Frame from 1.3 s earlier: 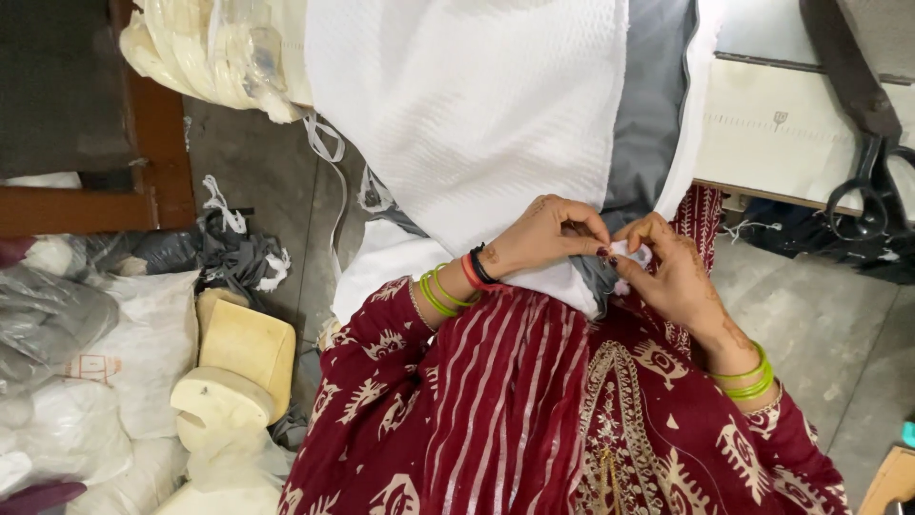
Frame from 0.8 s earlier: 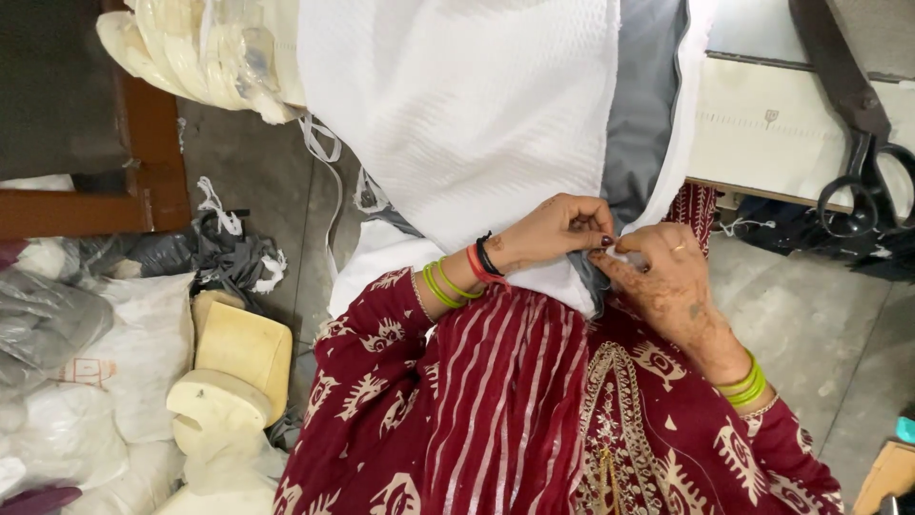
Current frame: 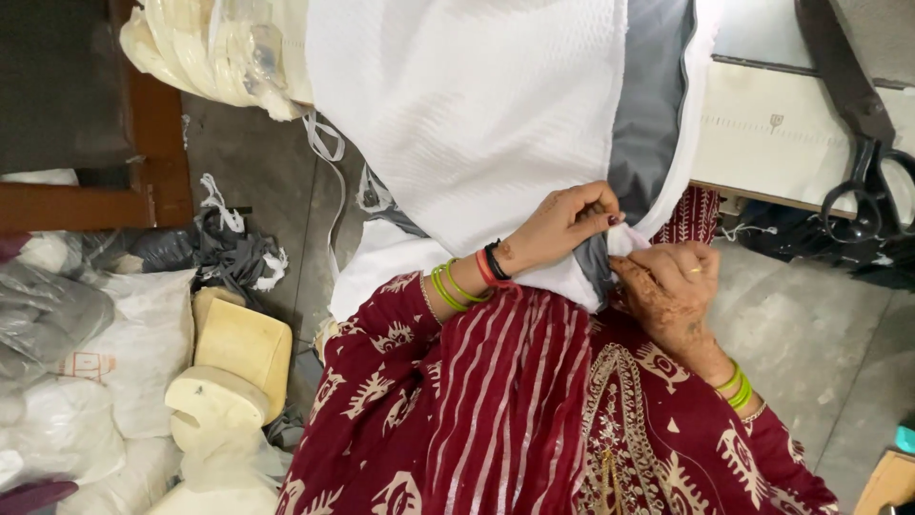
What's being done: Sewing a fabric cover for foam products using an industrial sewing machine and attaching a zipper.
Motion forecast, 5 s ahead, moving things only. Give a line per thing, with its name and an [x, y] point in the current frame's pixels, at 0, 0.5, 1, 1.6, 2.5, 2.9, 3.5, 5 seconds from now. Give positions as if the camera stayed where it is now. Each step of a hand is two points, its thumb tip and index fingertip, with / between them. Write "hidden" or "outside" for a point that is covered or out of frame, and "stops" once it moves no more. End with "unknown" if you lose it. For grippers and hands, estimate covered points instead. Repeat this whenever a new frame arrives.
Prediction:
white and gray zippered fabric cover: [505, 114] [503, 91] [513, 90] [528, 85] [533, 71] [528, 67] [527, 90] [532, 120]
left hand: [617, 221]/[613, 220] [656, 243]/[652, 232] [679, 270]/[694, 263] [662, 319]/[676, 317] [670, 329]/[682, 328] [667, 355]/[681, 335] [676, 275]/[672, 271] [601, 335]/[609, 325]
right hand: [619, 274]/[612, 262] [648, 259]/[654, 259] [679, 264]/[700, 272] [663, 308]/[677, 292] [655, 296]/[648, 277] [637, 299]/[644, 276] [639, 313]/[646, 289] [623, 339]/[636, 331]

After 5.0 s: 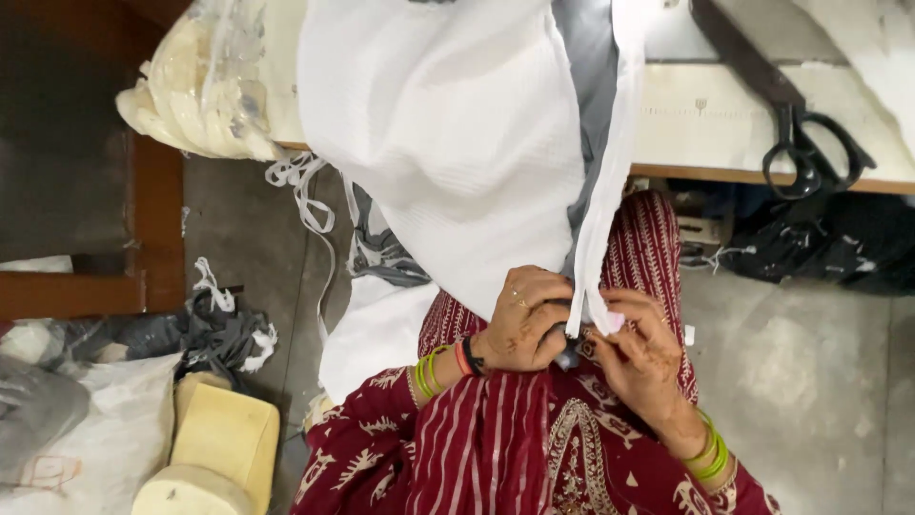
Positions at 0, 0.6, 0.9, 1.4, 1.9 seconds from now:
white and gray zippered fabric cover: [469, 143] [466, 186] [519, 255] [520, 273] [509, 263]
left hand: [564, 324]/[568, 312] [533, 337]/[531, 324] [532, 378]/[525, 376] [605, 306]/[606, 294] [562, 290]/[559, 284]
right hand: [588, 327]/[594, 314] [578, 352]/[571, 351] [594, 389]/[588, 391] [648, 329]/[641, 325] [544, 355]/[545, 344]

